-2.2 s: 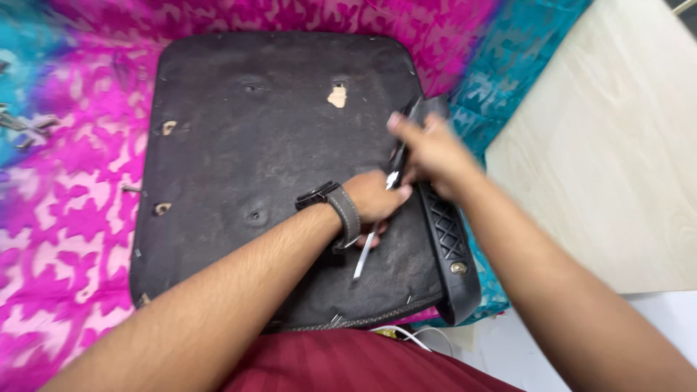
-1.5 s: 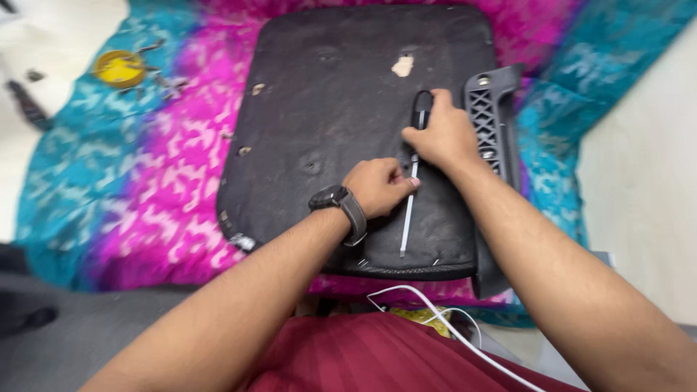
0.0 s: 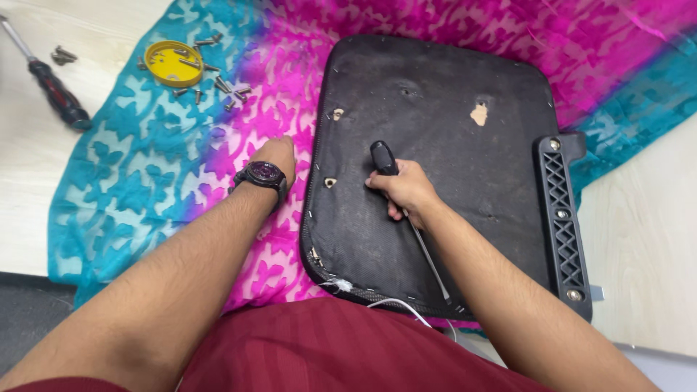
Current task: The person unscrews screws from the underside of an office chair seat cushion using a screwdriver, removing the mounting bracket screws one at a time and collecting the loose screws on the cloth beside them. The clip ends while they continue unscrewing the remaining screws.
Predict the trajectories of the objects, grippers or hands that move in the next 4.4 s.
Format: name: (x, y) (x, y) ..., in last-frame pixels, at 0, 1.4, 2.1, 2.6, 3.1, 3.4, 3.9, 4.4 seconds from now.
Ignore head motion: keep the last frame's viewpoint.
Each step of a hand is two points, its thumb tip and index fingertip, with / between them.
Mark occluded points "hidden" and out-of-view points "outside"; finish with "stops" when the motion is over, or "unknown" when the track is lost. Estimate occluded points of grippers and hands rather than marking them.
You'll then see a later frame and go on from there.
black-handled long screwdriver: (402, 205) (467, 226) (337, 191) (388, 222) (372, 248) (371, 253) (361, 246) (363, 250)
small silver screw: hidden (440, 197) (293, 174) (345, 207) (326, 247) (326, 256) (323, 250) (322, 249)
left hand: (286, 155)/(284, 146) (427, 185)/(421, 187) (327, 233)/(311, 215) (327, 249)/(318, 231) (309, 240)/(312, 251) (311, 242)/(313, 257) (322, 253)/(315, 250) (322, 251)/(307, 248)
right hand: (367, 181)/(372, 180) (439, 194)/(439, 194) (300, 169)/(301, 171) (354, 196)/(351, 198) (331, 233)/(334, 236) (328, 243)/(331, 244) stops

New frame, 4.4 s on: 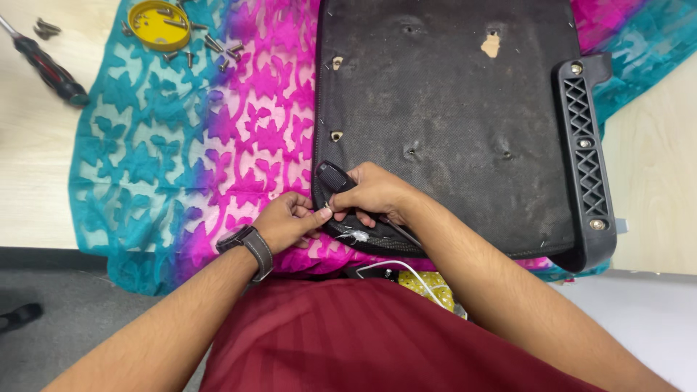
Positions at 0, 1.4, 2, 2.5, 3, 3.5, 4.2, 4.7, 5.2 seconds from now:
black-handled long screwdriver: (368, 207) (370, 205) (407, 129) (389, 123) (391, 125) (417, 118) (414, 119) (416, 126) (389, 138)
small silver screw: (328, 208) (332, 208) (338, 205) (339, 204) (339, 205) (336, 205) (337, 202) stops
left hand: (328, 212)/(314, 211) (329, 214)/(312, 207) (335, 209)/(334, 198) stops
right hand: (333, 205)/(338, 206) (336, 201)/(343, 201) (425, 71)/(422, 87) (403, 98)/(390, 100) (404, 106)/(391, 105) (427, 66)/(451, 63) (414, 75)/(452, 63) (418, 80)/(459, 67) (378, 128)/(437, 45)

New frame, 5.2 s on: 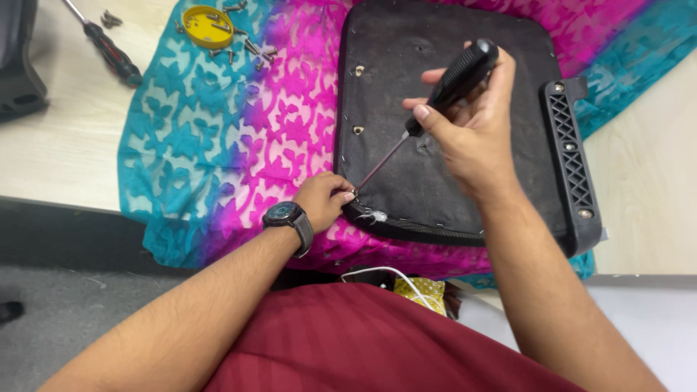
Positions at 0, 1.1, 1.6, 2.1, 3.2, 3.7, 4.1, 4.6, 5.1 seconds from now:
black-handled long screwdriver: (425, 115) (393, 126) (396, 122) (399, 113) (404, 112) (402, 114) (410, 118) (415, 121) (406, 121)
right hand: (417, 105)/(474, 39) (396, 120)/(398, 62) (397, 106)/(411, 70) (386, 75)/(422, 33) (402, 72)/(423, 58) (392, 94)/(399, 69) (417, 78)/(451, 76) (418, 66)/(454, 54) (411, 89)/(448, 67)

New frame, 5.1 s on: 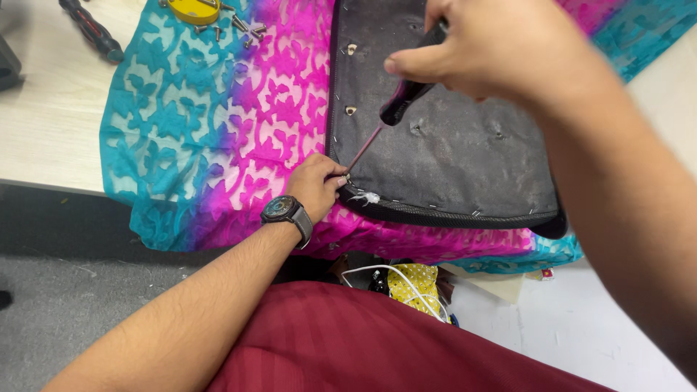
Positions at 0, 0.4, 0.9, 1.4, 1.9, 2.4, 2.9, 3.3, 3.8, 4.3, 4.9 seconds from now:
black-handled long screwdriver: (399, 103) (392, 106) (393, 106) (372, 105) (388, 90) (394, 106) (398, 95) (403, 103) (425, 103) (433, 112) (435, 97)
left hand: (342, 181)/(345, 173) (350, 187)/(347, 176) (349, 187)/(346, 169) (350, 180)/(346, 178) (349, 182)/(347, 176) (347, 182)/(346, 173) (348, 179)/(346, 174) (348, 183)/(349, 179) (349, 177)/(353, 160) (507, 222)/(542, 129) (453, 173)/(474, 113)
right hand: (403, 69)/(441, 45) (436, 85)/(395, 72) (378, 62)/(411, 53) (382, 71)/(415, 64) (400, 56)/(421, 41) (403, 79)/(455, 60) (415, 55)/(456, 56) (415, 76)/(409, 48) (435, 73)/(435, 42) (443, 83)/(447, 52) (453, 66)/(456, 34)

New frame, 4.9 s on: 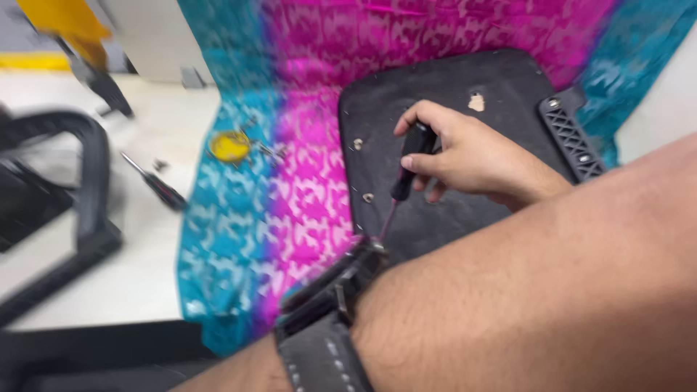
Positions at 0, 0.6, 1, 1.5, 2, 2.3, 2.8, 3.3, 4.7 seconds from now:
black-handled long screwdriver: (403, 185) (406, 193) (399, 200) (392, 194) (428, 161) (416, 183) (416, 181) (408, 181) (396, 188)
left hand: (436, 241)/(434, 188) (429, 217)/(401, 205) (414, 211)/(405, 198) (407, 209)/(402, 195) (375, 225)/(369, 227) (390, 216)/(385, 205) (437, 204)/(418, 183) (430, 205)/(409, 181) (412, 192)/(403, 174)
right hand: (403, 162)/(398, 137) (407, 182)/(412, 152) (407, 173)/(397, 150) (390, 196)/(376, 178) (435, 119)/(437, 103) (412, 143)/(419, 127) (400, 150)/(409, 129) (398, 164)/(402, 122) (370, 193)/(360, 162)

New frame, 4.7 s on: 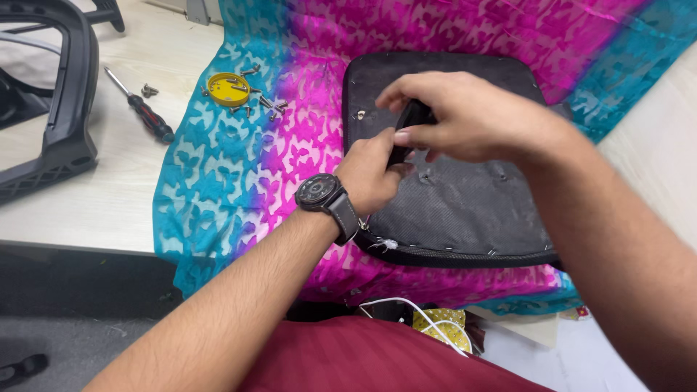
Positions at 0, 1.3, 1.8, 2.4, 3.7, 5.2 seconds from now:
black-handled long screwdriver: (399, 152) (382, 152) (382, 149) (380, 159) (384, 155) (389, 166)
left hand: (406, 165)/(401, 145) (392, 168)/(389, 146) (389, 159)/(390, 141) (400, 151)/(392, 140) (405, 158)/(396, 142) (375, 44)/(355, 65)
right hand: (387, 142)/(379, 111) (395, 137)/(397, 121) (375, 100)/(413, 97) (355, 124)/(402, 116) (380, 145)/(377, 123) (389, 155)/(401, 124)

